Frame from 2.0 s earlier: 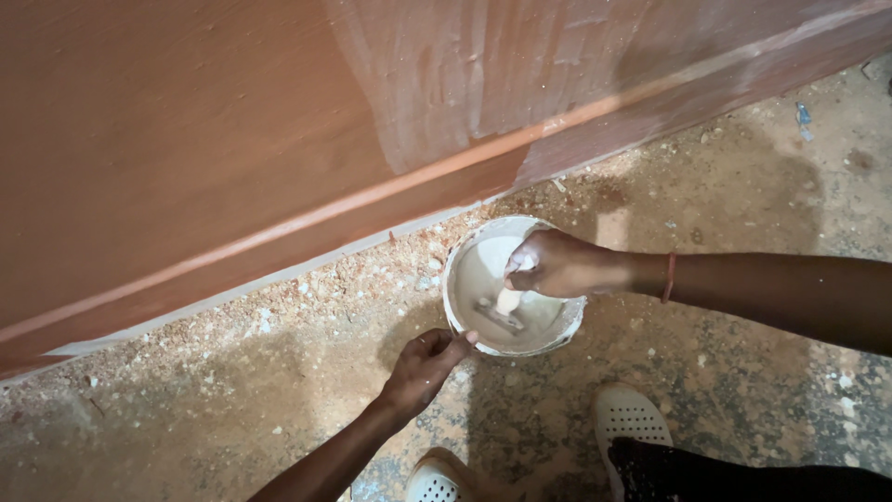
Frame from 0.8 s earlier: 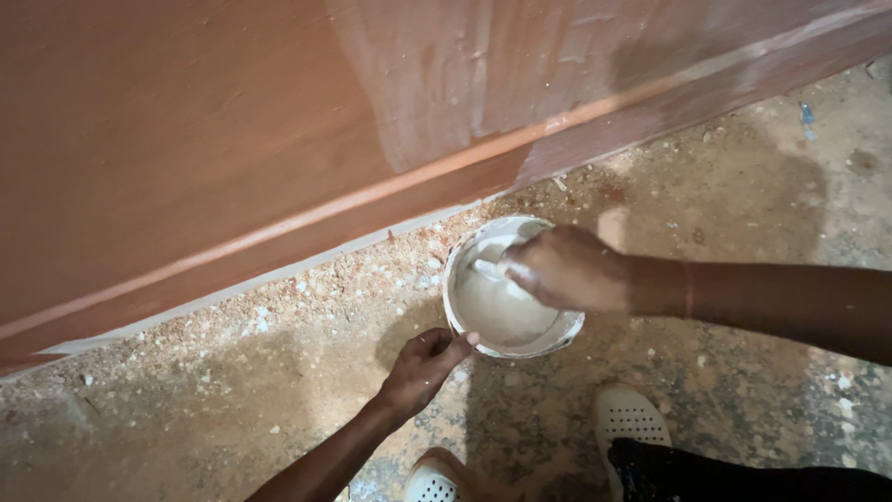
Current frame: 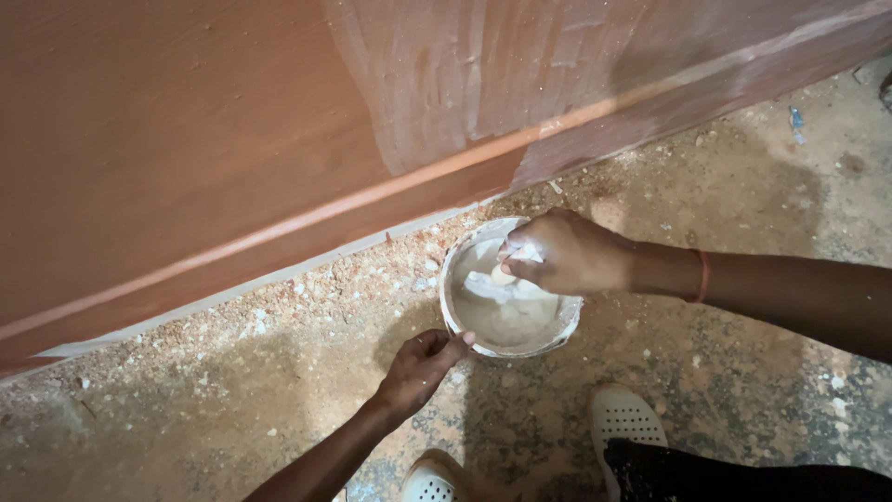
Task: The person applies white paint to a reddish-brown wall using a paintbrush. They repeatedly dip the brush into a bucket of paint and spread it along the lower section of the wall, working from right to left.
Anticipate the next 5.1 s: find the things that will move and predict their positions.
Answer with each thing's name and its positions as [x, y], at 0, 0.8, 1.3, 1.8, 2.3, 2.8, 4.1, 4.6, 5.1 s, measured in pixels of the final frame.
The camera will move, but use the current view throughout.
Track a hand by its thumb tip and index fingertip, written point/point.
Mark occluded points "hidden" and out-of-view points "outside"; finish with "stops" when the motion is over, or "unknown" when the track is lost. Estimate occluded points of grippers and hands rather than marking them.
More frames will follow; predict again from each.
wooden-handled paintbrush: [496, 280] [502, 297] [518, 289] [488, 267] [516, 307] [505, 255] [514, 250] [497, 269] [504, 293]
right hand: [513, 269]/[515, 260] [514, 276]/[510, 269] [538, 292]/[530, 281] [513, 265]/[507, 251] [519, 285]/[524, 288] [536, 269]/[520, 261] [536, 275]/[538, 254] [527, 262]/[524, 250] [542, 278]/[529, 261]

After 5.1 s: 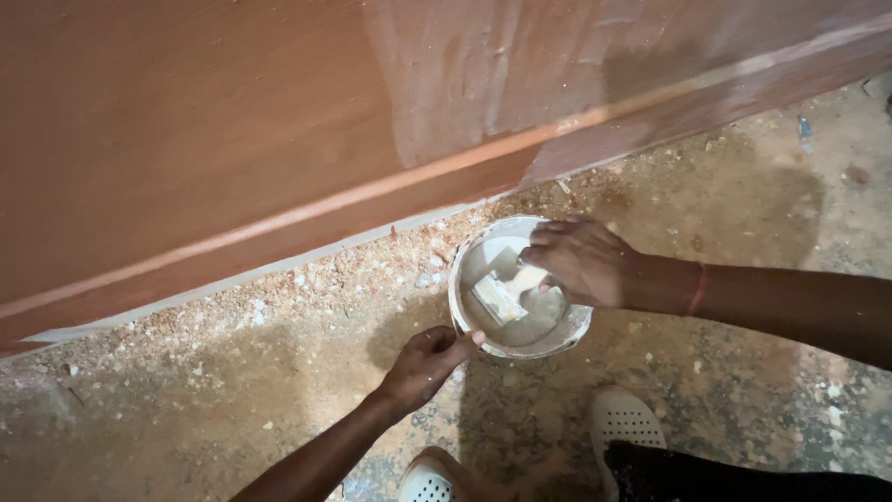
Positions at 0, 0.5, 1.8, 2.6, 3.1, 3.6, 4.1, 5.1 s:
wooden-handled paintbrush: [509, 291] [499, 259] [503, 288] [502, 276] [519, 291] [573, 226] [599, 203] [600, 229]
right hand: [548, 278]/[535, 261] [540, 265]/[536, 249] [520, 293]/[528, 293] [527, 274]/[531, 272] [547, 258]/[527, 254] [619, 213]/[604, 182] [666, 169]/[644, 140] [636, 186]/[661, 194]

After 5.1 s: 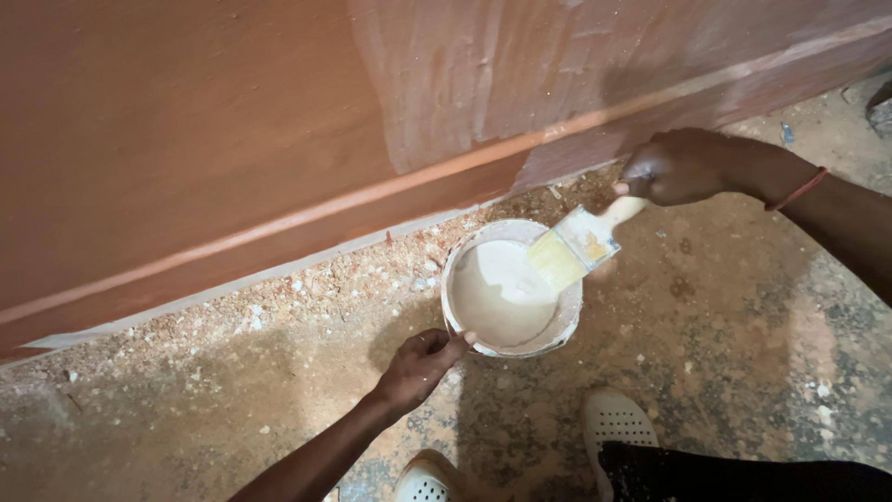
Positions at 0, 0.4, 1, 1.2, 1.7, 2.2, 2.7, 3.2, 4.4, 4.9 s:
wooden-handled paintbrush: [587, 237] [585, 239] [600, 225] [610, 219] [580, 250] [614, 230] [587, 245] [611, 232] [612, 237] [592, 257]
right hand: [621, 196]/[645, 203] [621, 227]/[606, 194] [640, 207]/[625, 189] [655, 209]/[640, 188] [621, 239]/[601, 219] [648, 225]/[634, 206] [624, 234]/[609, 215] [640, 226]/[632, 206] [650, 234]/[644, 220] [636, 247]/[630, 234]

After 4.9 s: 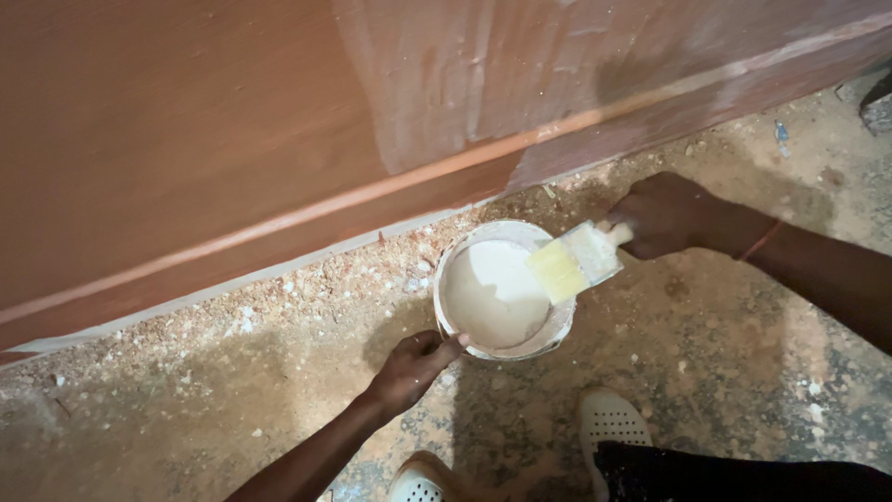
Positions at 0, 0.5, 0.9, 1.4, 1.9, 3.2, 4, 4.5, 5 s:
wooden-handled paintbrush: [587, 255] [614, 235] [585, 250] [607, 235] [582, 251] [594, 243] [596, 245] [618, 209] [510, 196]
left hand: [463, 338]/[453, 361] [461, 336]/[457, 360] [462, 338]/[453, 363] [461, 339]/[456, 360] [460, 339]/[452, 361] [462, 339]/[452, 365] [461, 339]/[453, 363] [459, 341]/[459, 360] [458, 336]/[440, 327]
right hand: [630, 245]/[624, 232] [653, 233]/[647, 216] [625, 243]/[619, 230] [644, 235]/[636, 218] [621, 243]/[619, 232] [628, 242]/[629, 233] [631, 240]/[626, 226] [640, 218]/[644, 203] [551, 218]/[544, 195]

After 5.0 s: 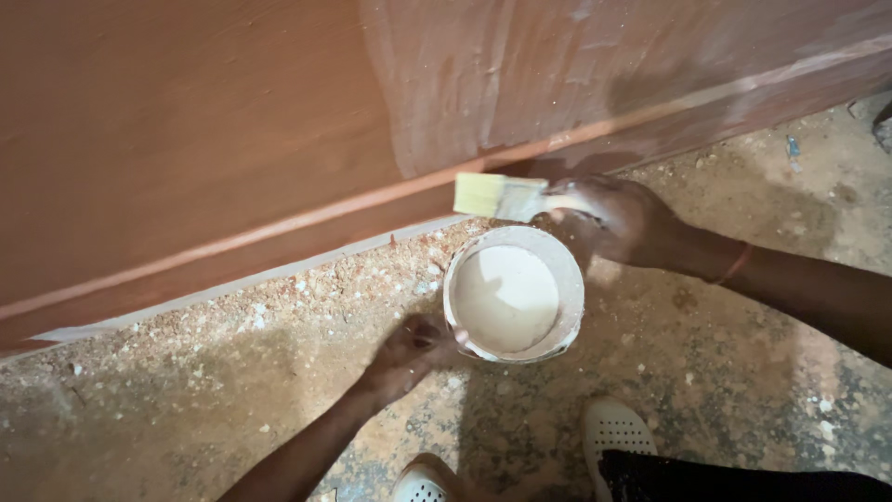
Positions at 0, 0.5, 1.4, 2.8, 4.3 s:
wooden-handled paintbrush: [520, 199] [454, 202] [574, 175] [557, 186] [491, 257]
small paint bucket: [514, 294] [514, 294] [514, 294] [514, 294] [347, 372]
left hand: [465, 337]/[446, 328] [394, 285]/[350, 250] [405, 294]/[366, 262] [426, 310]/[436, 308] [344, 359]/[252, 320]
right hand: [560, 221]/[553, 198] [488, 219]/[511, 208] [613, 204]/[620, 194] [595, 195]/[594, 193] [511, 261]/[516, 260]

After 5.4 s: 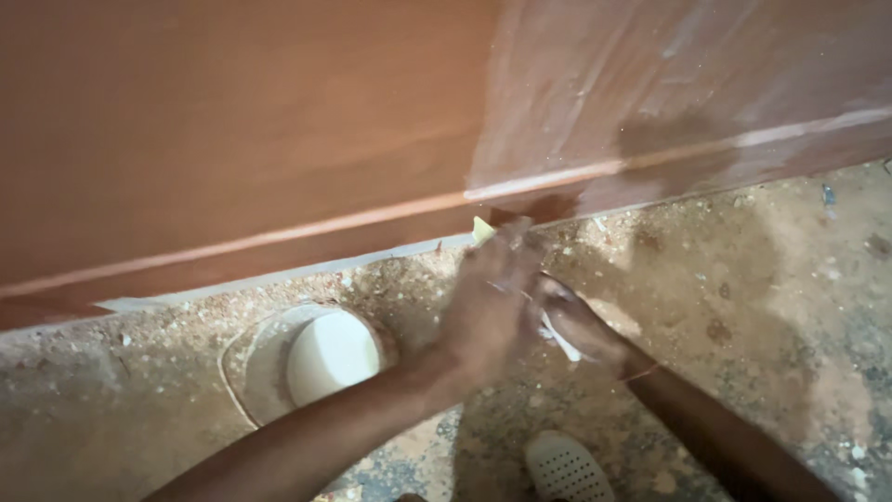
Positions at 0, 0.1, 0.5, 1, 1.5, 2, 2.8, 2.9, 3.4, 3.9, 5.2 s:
wooden-handled paintbrush: [491, 244] [503, 255] [513, 236] [594, 219] [551, 222] [627, 238] [531, 235] [571, 230] [524, 249] [564, 236] [624, 214]
left hand: [521, 291]/[530, 264] [581, 313]/[611, 253] [535, 295]/[494, 266] [527, 302]/[475, 275] [522, 299]/[473, 271] [514, 297]/[466, 270] [487, 304]/[440, 282] [487, 302]/[441, 280] [485, 306]/[438, 283] [486, 303]/[439, 280] [495, 303]/[448, 279]
right hand: [504, 283]/[513, 267] [581, 337]/[571, 265] [555, 230]/[534, 226] [611, 241]/[598, 245] [572, 242]/[562, 251] [625, 265]/[608, 261] [550, 247]/[542, 264] [589, 248]/[581, 251] [518, 275]/[515, 278] [577, 250]/[567, 257] [615, 234]/[607, 241]

